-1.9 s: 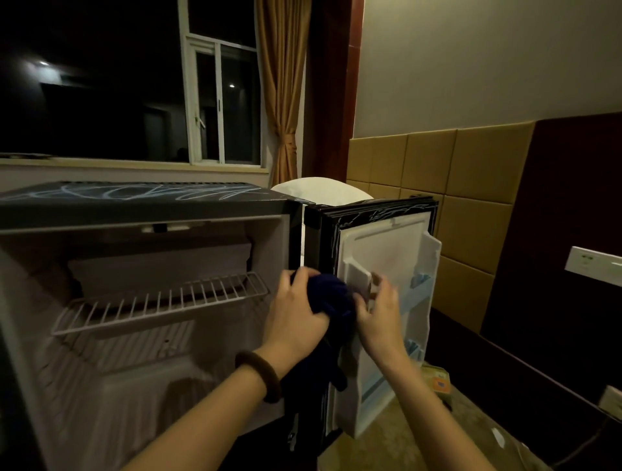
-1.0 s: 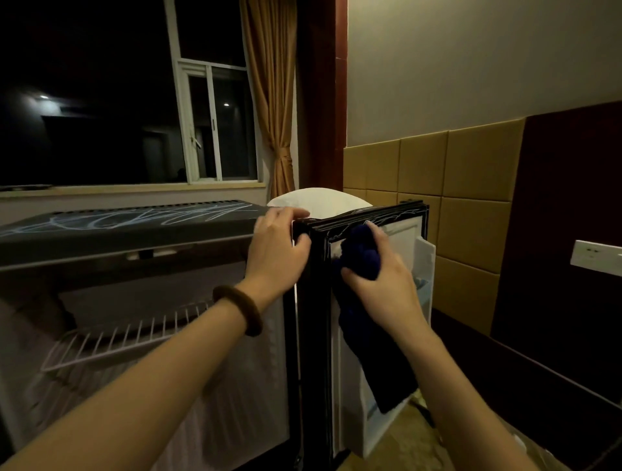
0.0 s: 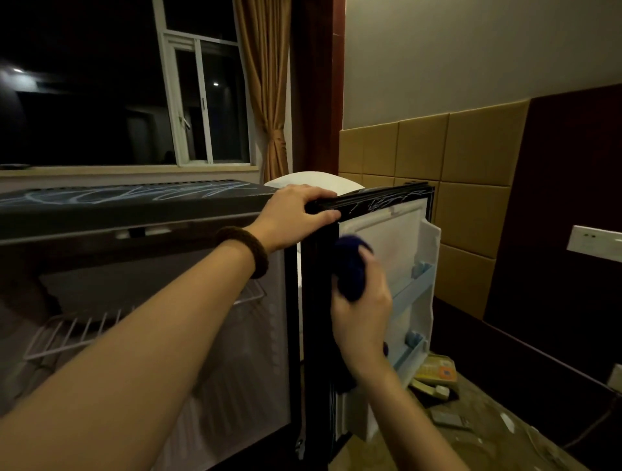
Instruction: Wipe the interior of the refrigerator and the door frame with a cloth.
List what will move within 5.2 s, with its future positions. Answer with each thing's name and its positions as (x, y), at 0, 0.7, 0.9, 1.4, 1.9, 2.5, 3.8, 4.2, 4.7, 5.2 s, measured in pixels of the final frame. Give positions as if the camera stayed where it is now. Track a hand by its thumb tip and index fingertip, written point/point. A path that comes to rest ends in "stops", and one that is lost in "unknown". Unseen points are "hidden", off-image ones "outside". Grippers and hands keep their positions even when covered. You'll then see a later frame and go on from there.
dark blue cloth: (348, 277) (344, 286) (348, 375) (348, 391) (342, 427) (353, 446) outside (433, 419) (407, 350) (348, 278)
mini fridge door: (381, 306) (378, 304) (374, 300) (376, 302) (372, 301) (373, 302) (415, 318) (442, 345) (449, 352) (447, 353)
left hand: (337, 206)/(338, 189) (327, 250)/(295, 234) (343, 279)/(303, 250) (336, 305)/(308, 286) (342, 339)/(307, 306) (335, 340)/(314, 311) (321, 351)/(314, 311) (312, 311)/(300, 277) (366, 291)/(348, 258) (355, 297)/(346, 278)
right hand: (331, 275)/(352, 244) (331, 291)/(351, 257) (335, 385)/(345, 347) (334, 400)/(347, 366) (330, 438)/(346, 398) (343, 456)/(358, 415) outside (414, 408)/(434, 365) (394, 322)/(397, 279) (337, 240)/(326, 197)

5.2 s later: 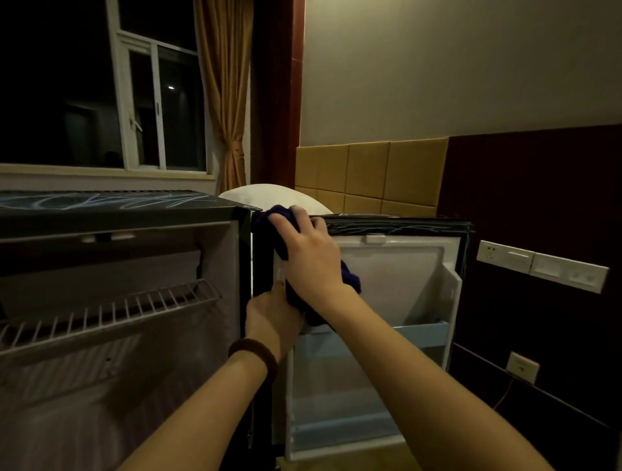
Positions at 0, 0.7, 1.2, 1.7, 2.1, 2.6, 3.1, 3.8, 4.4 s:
dark blue cloth: (292, 277) (289, 243) (288, 246) (383, 276) (387, 247) (405, 270) (439, 287) (426, 283) (527, 333)
mini fridge door: (367, 335) (369, 336) (372, 339) (362, 337) (362, 337) (362, 335) (362, 340) (363, 373) (358, 372)
left hand: (298, 294)/(292, 279) (296, 293)/(286, 264) (293, 295)/(285, 267) (293, 296)/(283, 259) (289, 313)/(282, 279) (294, 293)/(284, 260) (294, 296)/(283, 264) (443, 391)/(435, 371) (449, 388)/(432, 376)
right hand: (283, 246)/(275, 212) (292, 255)/(279, 231) (290, 255)/(283, 229) (403, 244)/(426, 215) (396, 251)/(389, 221) (407, 260)/(416, 225) (446, 247)/(459, 218) (434, 295)/(429, 260) (432, 269)/(417, 249)

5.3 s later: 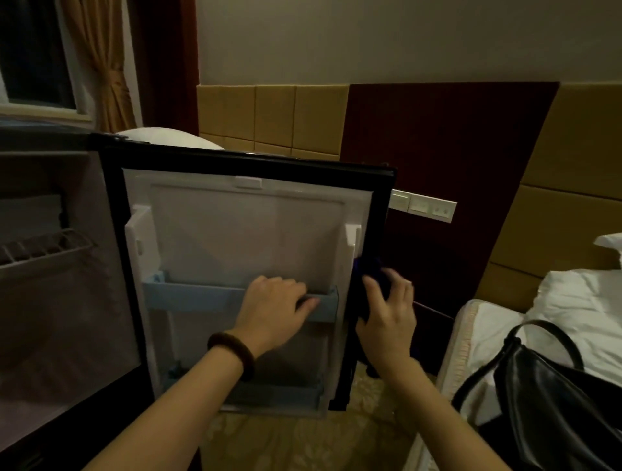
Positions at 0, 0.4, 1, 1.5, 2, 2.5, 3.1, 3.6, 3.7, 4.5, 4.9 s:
dark blue cloth: (367, 286) (381, 217) (359, 304) (360, 294) (356, 332) (352, 370) (352, 367) (370, 332) (379, 276) (306, 252) (246, 231)
mini fridge door: (245, 289) (240, 290) (245, 286) (244, 287) (245, 285) (244, 286) (249, 281) (250, 283) (251, 282) stops
left hand: (321, 289)/(305, 299) (319, 298)/(304, 299) (320, 296)/(301, 302) (322, 303)/(302, 300) (323, 301)/(301, 299) (320, 305)/(300, 299) (323, 298)/(303, 294) (316, 295)/(307, 278) (293, 280)/(283, 266) (253, 273)/(245, 278) (229, 285)/(238, 261)
right hand: (370, 307)/(367, 274) (375, 231)/(386, 191) (367, 311)/(367, 286) (370, 289)/(369, 274) (362, 326)/(363, 305) (355, 360)/(359, 343) (353, 362)/(359, 341) (362, 337)/(374, 302) (368, 270)/(385, 236) (319, 253)/(321, 244) (254, 251)/(253, 212)

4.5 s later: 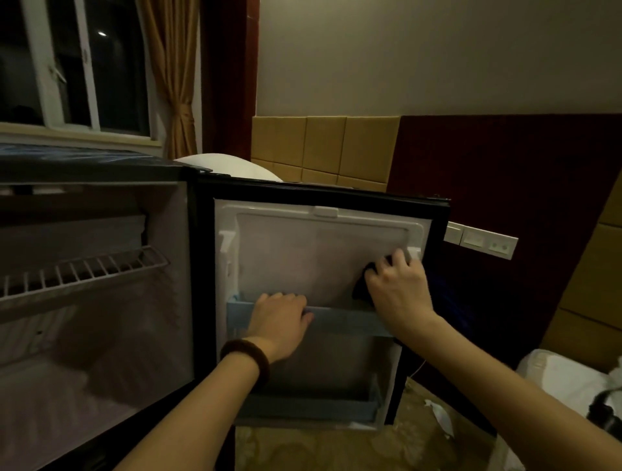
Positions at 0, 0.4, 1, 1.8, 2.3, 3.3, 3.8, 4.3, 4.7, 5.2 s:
dark blue cloth: (367, 286) (309, 261) (268, 289) (349, 294) (361, 307) (275, 347) (395, 284) (336, 294) (351, 294) (363, 345)
mini fridge door: (313, 309) (314, 311) (316, 306) (313, 295) (313, 296) (313, 289) (313, 294) (311, 296) stops
left hand: (314, 304)/(304, 307) (290, 314)/(298, 290) (258, 330)/(275, 296) (253, 304)/(268, 288) (267, 311)/(279, 295) (272, 313)/(274, 307) (278, 303)/(280, 298) (274, 308)/(275, 304) (269, 300)/(279, 295) (277, 306)/(278, 300)
right hand: (381, 289)/(383, 279) (315, 281)/(317, 244) (269, 283)/(246, 263) (295, 290)/(277, 271) (357, 323)/(371, 297) (261, 359)/(273, 332) (347, 282)/(335, 274) (332, 286)/(318, 279) (299, 274)/(290, 265) (361, 358)/(372, 336)

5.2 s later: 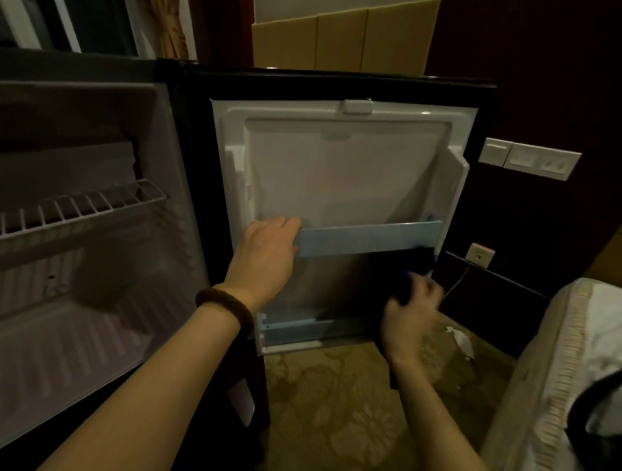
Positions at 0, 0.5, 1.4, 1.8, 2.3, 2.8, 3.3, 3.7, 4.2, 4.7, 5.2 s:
dark blue cloth: (398, 282) (338, 309) (302, 313) (405, 368) (372, 351) (289, 377) (384, 367) (296, 360) (296, 433) (479, 400) outside
mini fridge door: (335, 223) (333, 215) (340, 219) (345, 216) (342, 213) (339, 209) (342, 210) (343, 212) (347, 216) (337, 241) (349, 331)
left hand: (298, 240)/(299, 234) (293, 241)/(298, 234) (292, 256)/(294, 234) (287, 325)/(288, 321) (287, 310)/(289, 315) (292, 311)/(294, 306) (293, 304)/(291, 309) (288, 308)/(288, 313) (289, 314)/(285, 319) (267, 340)/(267, 339) (385, 442)/(369, 420)
right hand: (396, 296)/(409, 271) (284, 327)/(281, 308) (304, 312)/(287, 297) (425, 357)/(433, 334) (363, 342)/(384, 320) (288, 365)/(290, 332) (344, 348)/(345, 318) (250, 401)/(269, 360) (308, 398)/(302, 370) (493, 373)/(501, 346) (534, 428)/(541, 370)

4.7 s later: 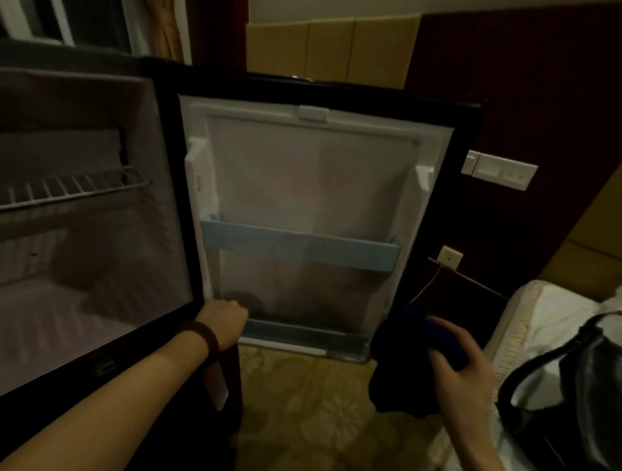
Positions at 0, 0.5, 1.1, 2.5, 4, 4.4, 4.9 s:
dark blue cloth: (408, 361) (426, 400) outside hidden outside outside outside
mini fridge door: (306, 231) (296, 294) (59, 427) outside outside outside outside
left hand: (237, 317)/(238, 317) (318, 383)/(310, 370) (19, 435)/(70, 448) unknown
right hand: (423, 341)/(427, 316) (425, 364)/(433, 320) outside unknown

